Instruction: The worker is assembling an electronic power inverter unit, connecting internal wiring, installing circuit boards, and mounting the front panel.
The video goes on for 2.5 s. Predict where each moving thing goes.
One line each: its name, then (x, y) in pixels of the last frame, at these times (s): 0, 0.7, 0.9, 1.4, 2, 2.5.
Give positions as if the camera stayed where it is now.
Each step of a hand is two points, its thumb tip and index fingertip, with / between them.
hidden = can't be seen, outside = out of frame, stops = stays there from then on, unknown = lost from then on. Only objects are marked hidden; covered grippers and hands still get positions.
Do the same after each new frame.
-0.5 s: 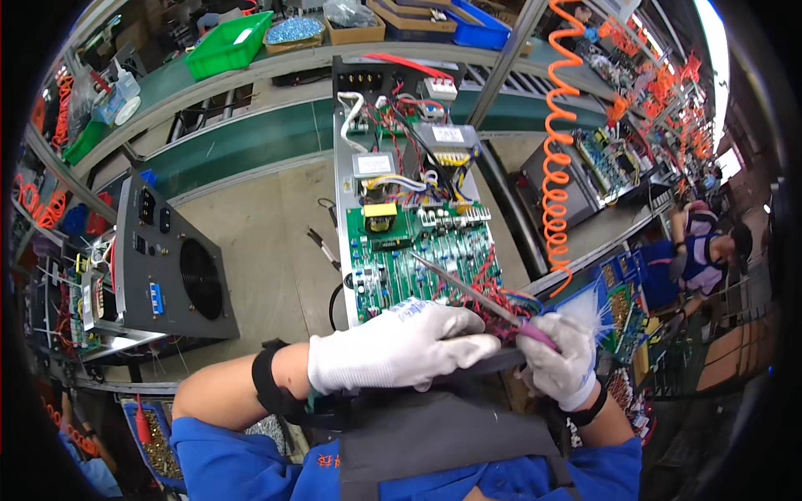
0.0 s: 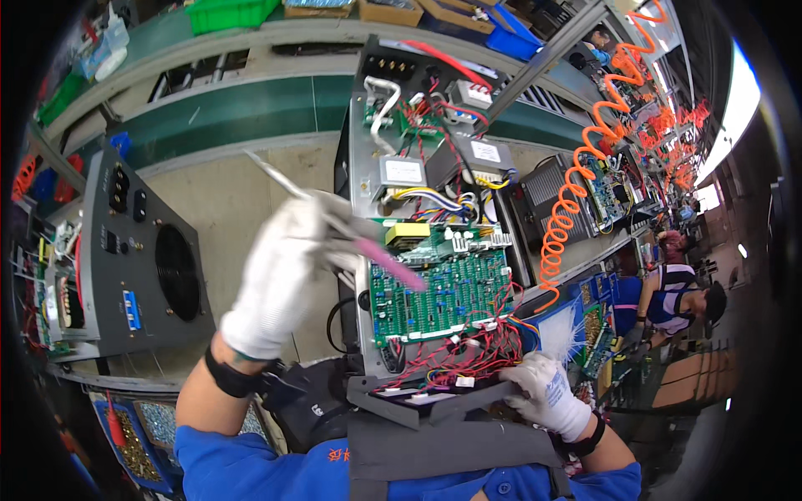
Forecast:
flat metal tool with pink handle: (338, 225) (303, 250) (310, 257) (331, 268) (326, 280) (316, 291)
left hand: (314, 200)/(356, 224) (296, 263)/(300, 251) (300, 273)/(305, 251) (300, 301)/(310, 269) (299, 300)/(310, 281) (278, 308)/(285, 293)
right hand: (507, 399)/(510, 378) (544, 406)/(549, 400) (571, 396)/(576, 399) (595, 407)/(610, 392) (534, 395)/(553, 376) (523, 388)/(542, 376)

